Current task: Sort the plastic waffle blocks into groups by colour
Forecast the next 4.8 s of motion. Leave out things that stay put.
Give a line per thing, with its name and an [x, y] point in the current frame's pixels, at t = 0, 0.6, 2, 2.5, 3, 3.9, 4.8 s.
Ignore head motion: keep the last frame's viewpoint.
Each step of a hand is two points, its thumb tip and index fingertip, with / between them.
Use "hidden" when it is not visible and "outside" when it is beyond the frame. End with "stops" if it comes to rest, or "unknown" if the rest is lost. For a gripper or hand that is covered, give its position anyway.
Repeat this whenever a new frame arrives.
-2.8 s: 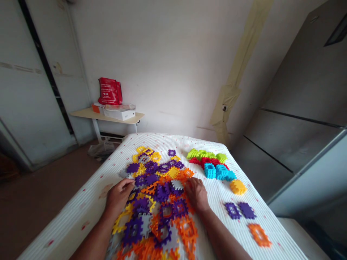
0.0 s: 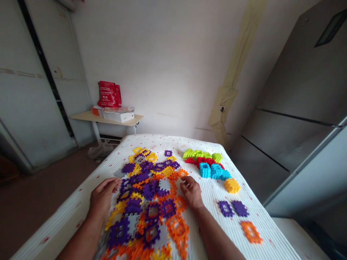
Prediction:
grey solid waffle block: [164, 185] [165, 184] [195, 186] [194, 187] [189, 184] [163, 178] [163, 178]
yellow solid waffle block: [168, 171] [168, 171] [168, 171] [168, 171] [168, 171] [167, 170] [184, 176]
right hand: [183, 184]/[180, 180] [165, 194]/[164, 182] [190, 192]/[197, 187] [191, 190]/[197, 188] [187, 189]/[192, 186] [174, 176]/[168, 170] [188, 173]/[185, 176]

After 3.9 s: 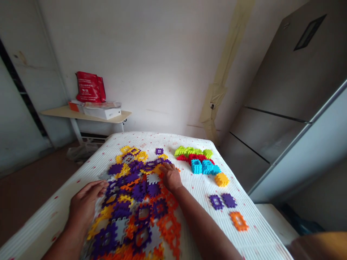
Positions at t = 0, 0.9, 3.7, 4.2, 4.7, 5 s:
yellow solid waffle block: [159, 169] [176, 174] [222, 177] stops
right hand: [165, 174]/[159, 169] [180, 171]/[178, 174] [228, 185]/[230, 173] [226, 183]/[228, 171] [228, 185]/[229, 173] [217, 175]/[216, 166]

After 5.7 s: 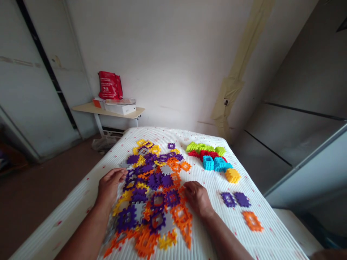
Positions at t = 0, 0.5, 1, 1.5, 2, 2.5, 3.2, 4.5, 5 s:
yellow open-frame waffle block: hidden hidden hidden [155, 149] [155, 149] [153, 150] [193, 177] [221, 175] [221, 175]
right hand: [188, 189]/[183, 188] [187, 188]/[184, 186] [186, 188]/[183, 189] [168, 168]/[166, 166] [160, 160]/[160, 159] [157, 151]/[154, 149] [197, 173]/[188, 171] [224, 181]/[223, 178] [222, 182]/[220, 183]

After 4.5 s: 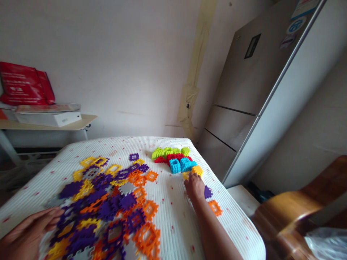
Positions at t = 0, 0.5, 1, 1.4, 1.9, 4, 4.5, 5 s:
yellow open-frame waffle block: [139, 162] [139, 162] [139, 162] [139, 162] [139, 162] [186, 174] stops
right hand: [190, 180]/[190, 177] [188, 182]/[187, 183] [187, 182]/[187, 182] [172, 179]/[169, 180] [140, 163]/[143, 159] [188, 178]/[189, 177] [187, 178]/[188, 179] [135, 185]/[134, 183]

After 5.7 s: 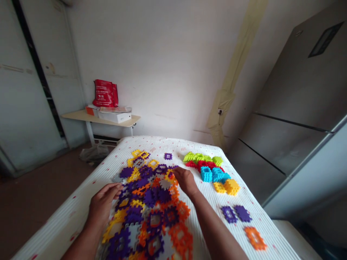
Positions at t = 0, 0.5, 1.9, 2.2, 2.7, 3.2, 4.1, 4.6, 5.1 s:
yellow open-frame waffle block: [171, 176] [192, 193] [219, 185] stops
bunch of yellow and purple waffle blocks: [141, 155] [141, 155] [141, 155] [141, 155] [141, 155] [141, 155] [147, 156] [151, 156] [161, 181]
left hand: [121, 185]/[120, 185] [121, 185]/[120, 185] [118, 184]/[119, 185] [119, 184]/[119, 185] [122, 185]/[121, 184] [129, 162]/[128, 163] [147, 155]/[145, 154] [152, 159]/[150, 154] [158, 184]/[161, 177]
right hand: [175, 172]/[172, 175] [194, 192]/[198, 189] [221, 190]/[222, 189] [221, 190]/[221, 189] [217, 191]/[216, 194] [200, 192]/[200, 197] [193, 195]/[192, 198] stops

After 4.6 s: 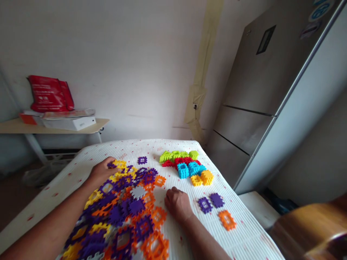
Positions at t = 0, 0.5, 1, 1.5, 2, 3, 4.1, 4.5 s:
bunch of yellow and purple waffle blocks: [118, 165] [130, 192] [130, 203] [131, 205] [133, 204] [131, 203] stops
yellow open-frame waffle block: hidden hidden hidden hidden hidden [178, 195] [196, 179] [195, 178]
left hand: [119, 168]/[116, 163] [126, 197]/[131, 187] [127, 213]/[131, 204] [128, 213]/[132, 200] [127, 212]/[132, 203] [131, 217]/[132, 206] [126, 215]/[129, 205] [126, 215]/[129, 204]
right hand: [169, 196]/[168, 199] [169, 196]/[168, 200] [169, 196]/[168, 200] [169, 195]/[169, 200] [170, 196]/[168, 201] [183, 193]/[183, 188] [197, 183]/[199, 182] [197, 182]/[197, 182]

